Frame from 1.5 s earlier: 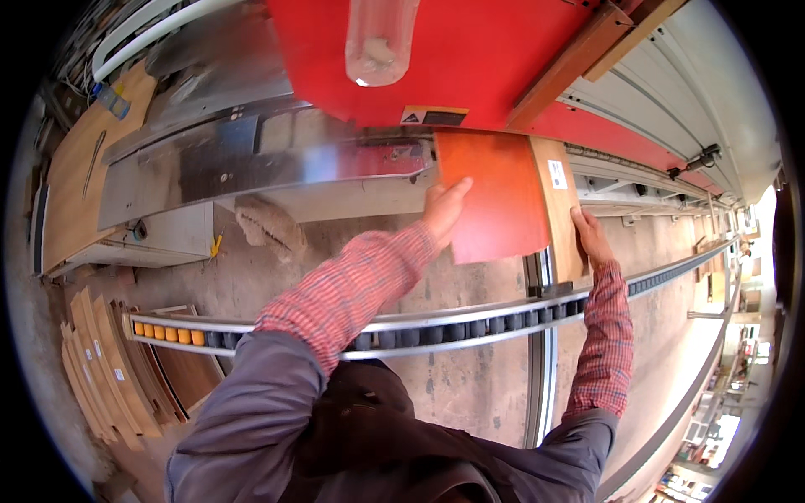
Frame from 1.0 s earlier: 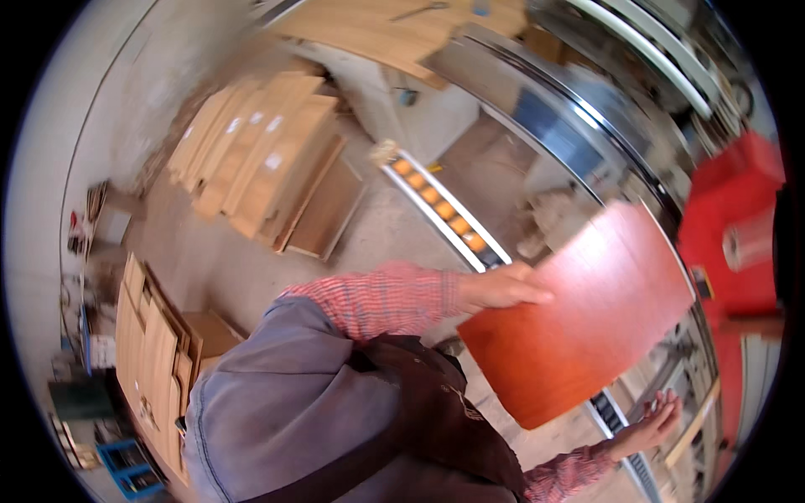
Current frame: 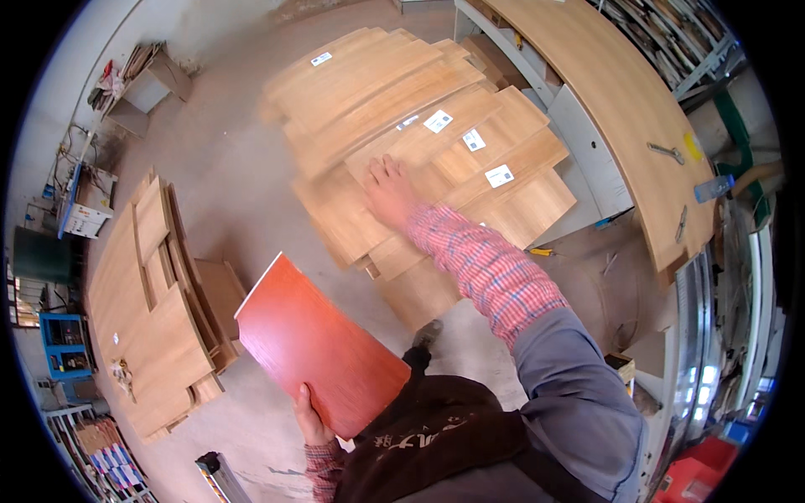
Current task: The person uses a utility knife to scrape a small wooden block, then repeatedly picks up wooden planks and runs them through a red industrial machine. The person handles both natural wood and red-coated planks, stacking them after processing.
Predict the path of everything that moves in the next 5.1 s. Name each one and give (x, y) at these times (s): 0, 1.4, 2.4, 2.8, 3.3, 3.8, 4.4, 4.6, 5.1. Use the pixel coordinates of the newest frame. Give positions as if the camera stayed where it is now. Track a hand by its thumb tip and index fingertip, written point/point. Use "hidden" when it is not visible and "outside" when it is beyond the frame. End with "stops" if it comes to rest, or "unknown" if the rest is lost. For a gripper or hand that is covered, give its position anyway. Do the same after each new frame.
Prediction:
red-coated board: (321, 346) (654, 380) (654, 396) (651, 420) (637, 466) (624, 496) (608, 494) (605, 421) (277, 297)
narrow labeled wooden plank: (421, 133) (646, 444) (650, 448) (645, 464) (624, 500) outside outside hidden hidden
left hand: (302, 385)/(305, 368) (650, 367)/(647, 362) (659, 383)/(650, 382) (653, 409)/(647, 411) (646, 454)/(640, 453) (635, 485)/(631, 484) (610, 485)/(608, 479) (581, 428)/(583, 417) (253, 342)/(261, 324)
right hand: (368, 197)/(371, 168) (640, 454)/(636, 444) (638, 460)/(631, 451) (631, 479)/(627, 470) outside/(615, 497) outside outside (645, 460)/(649, 451) (362, 275)/(357, 278)

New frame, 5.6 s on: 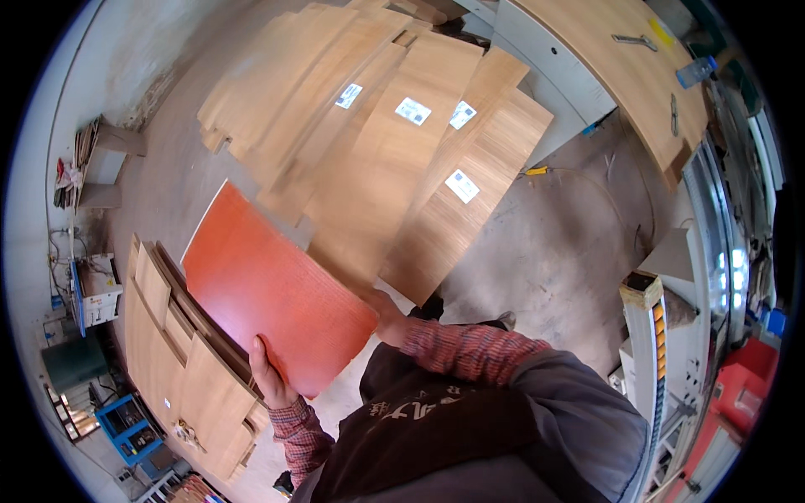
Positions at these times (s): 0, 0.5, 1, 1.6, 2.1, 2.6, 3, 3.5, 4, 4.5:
red-coated board: (277, 289) (343, 229) (641, 221) (682, 297) (687, 300) (688, 300) (689, 310) (691, 344) (684, 388) (679, 411)
wide long labeled wooden plank: (387, 161) (469, 205) (647, 348) (659, 384) (661, 381) (666, 380) (668, 385) (664, 410) (656, 438) (661, 451)
left hand: (254, 341)/(263, 320) (297, 273)/(313, 244) (616, 224)/(617, 214) (683, 276)/(677, 281) (689, 280)/(682, 282) (690, 283)/(682, 282) (691, 295)/(682, 295) (694, 335)/(688, 334) (693, 375)/(688, 374) (690, 398)/(687, 395)
right hand: (353, 290)/(346, 285) (472, 319)/(467, 299) (596, 445)/(599, 423) (633, 446)/(632, 442) (680, 379)/(668, 375) (681, 382)/(670, 378) (681, 390)/(670, 384) (677, 413)/(668, 407) (672, 434)/(664, 429) (674, 446)/(672, 449)

